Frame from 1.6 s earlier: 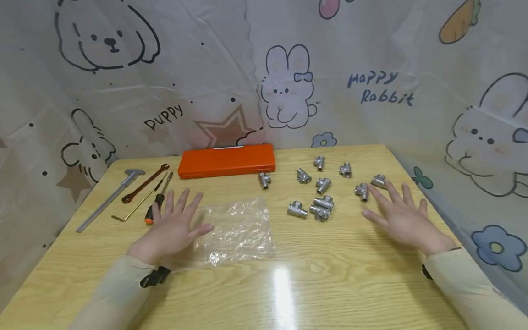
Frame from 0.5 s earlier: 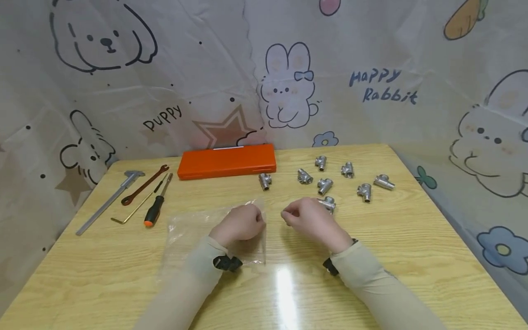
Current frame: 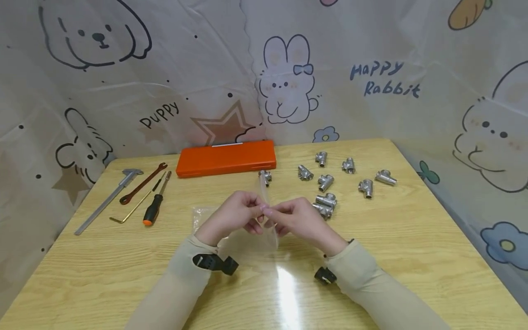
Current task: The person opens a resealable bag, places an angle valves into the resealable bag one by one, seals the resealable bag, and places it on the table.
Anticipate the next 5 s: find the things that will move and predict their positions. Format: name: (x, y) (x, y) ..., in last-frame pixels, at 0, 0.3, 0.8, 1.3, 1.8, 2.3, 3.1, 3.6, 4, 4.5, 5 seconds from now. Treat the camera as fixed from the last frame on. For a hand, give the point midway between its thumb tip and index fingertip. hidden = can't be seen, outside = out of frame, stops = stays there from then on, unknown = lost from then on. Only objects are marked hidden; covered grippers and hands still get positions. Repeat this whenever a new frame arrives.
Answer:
clear resealable plastic bag: (239, 233) (242, 233) (250, 229) (249, 233) (251, 229) (242, 217) (245, 199) (242, 222) (252, 220) (255, 229) (257, 232)
left hand: (267, 210) (268, 212) (247, 207) (255, 215) (252, 199) (228, 195) (233, 200) (235, 205) (246, 216) (268, 223) (271, 222)
right hand: (264, 213) (269, 213) (285, 219) (270, 216) (274, 215) (276, 211) (282, 207) (280, 215) (280, 219) (282, 226) (285, 226)

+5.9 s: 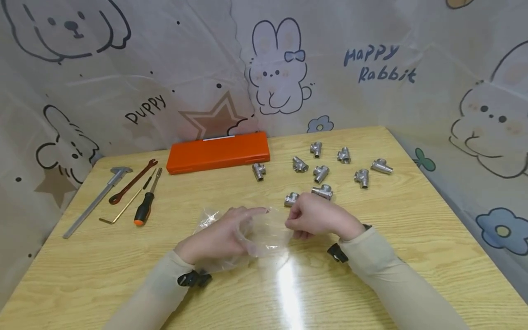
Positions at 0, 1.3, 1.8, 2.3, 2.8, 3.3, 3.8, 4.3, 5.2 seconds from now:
clear resealable plastic bag: (249, 238) (238, 239) (237, 239) (227, 240) (236, 240) (237, 239) (236, 240) (235, 241) (227, 241)
chrome angle valve: (291, 200) (280, 198) (266, 222) (243, 236) (240, 243) stops
chrome angle valve: hidden hidden (317, 204) (317, 204) (317, 204) (317, 204) (309, 210) (272, 231) (244, 241)
left hand: (262, 229) (250, 232) (253, 229) (253, 233) (251, 235) stops
right hand: (288, 225) (283, 198) (271, 220) (245, 236) (270, 224) (317, 198) (310, 207) (278, 229) (248, 242)

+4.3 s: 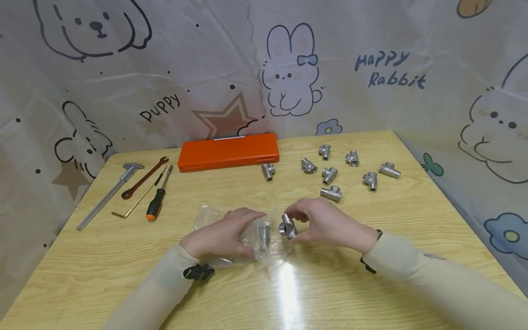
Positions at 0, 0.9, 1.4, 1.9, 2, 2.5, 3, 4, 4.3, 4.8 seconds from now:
chrome angle valve: (288, 226) (263, 234) (268, 241) (268, 241) (268, 241) (268, 241) (268, 241) (268, 241) (268, 241) hidden
chrome angle valve: (332, 193) (332, 193) hidden hidden hidden hidden (294, 217) (269, 239) stops
right hand: (288, 227) (258, 239) (315, 202) (326, 195) (328, 195) (333, 189) (294, 214) (270, 227) (282, 181) (267, 173)

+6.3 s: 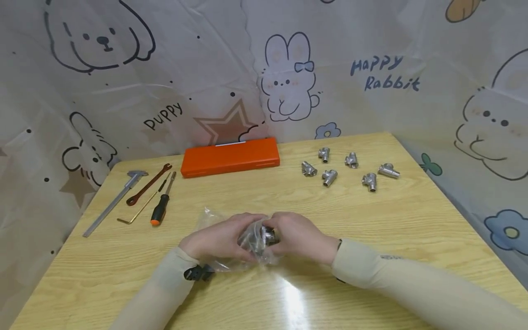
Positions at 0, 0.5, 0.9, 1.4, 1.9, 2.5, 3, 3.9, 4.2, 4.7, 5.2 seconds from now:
chrome angle valve: (329, 178) (329, 178) (329, 178) (329, 178) (330, 176) (317, 187) (267, 233) hidden hidden hidden hidden
left hand: (265, 237) (263, 237) (263, 237) (259, 234) stops
right hand: (263, 239) (253, 242) (249, 239) (281, 209) (327, 178) (315, 188) (269, 235) (282, 208) (312, 173) (309, 166) (303, 178)

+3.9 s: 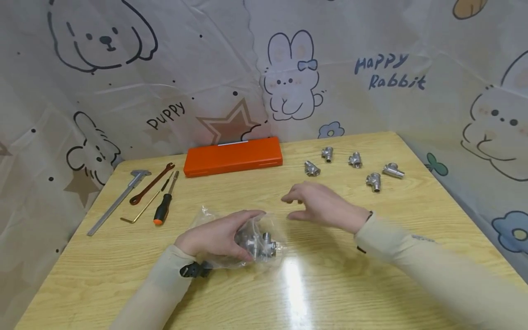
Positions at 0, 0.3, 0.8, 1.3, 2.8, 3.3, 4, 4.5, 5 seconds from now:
chrome angle valve: (374, 182) (374, 182) (374, 182) (374, 182) (374, 182) (374, 180) (374, 183) (325, 200) (317, 198)
right hand: (285, 209) (315, 173) (312, 166) (306, 178) (261, 236) (365, 177) (370, 184) (331, 198) (317, 203)

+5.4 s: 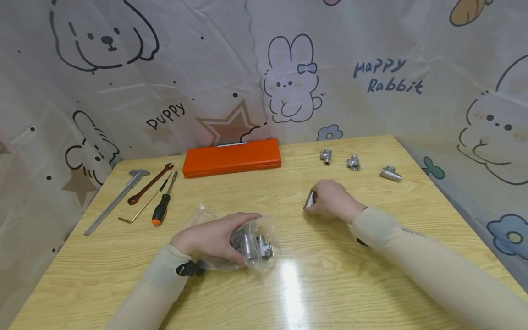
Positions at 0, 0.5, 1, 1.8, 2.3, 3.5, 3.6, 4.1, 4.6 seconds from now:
clear resealable plastic bag: (233, 241) (233, 241) (229, 241) (229, 241) (232, 241) (228, 240) (228, 241) (229, 241) (220, 240)
chrome angle valve: (311, 200) (276, 234) (260, 240) hidden hidden hidden hidden hidden hidden
chrome angle valve: (391, 174) (391, 174) (391, 174) (391, 174) (389, 174) (382, 171) (369, 174) (286, 230) hidden
right hand: (307, 207) (273, 235) (252, 245) (263, 236) (382, 173) (375, 177) (364, 178) (288, 227) (249, 239)

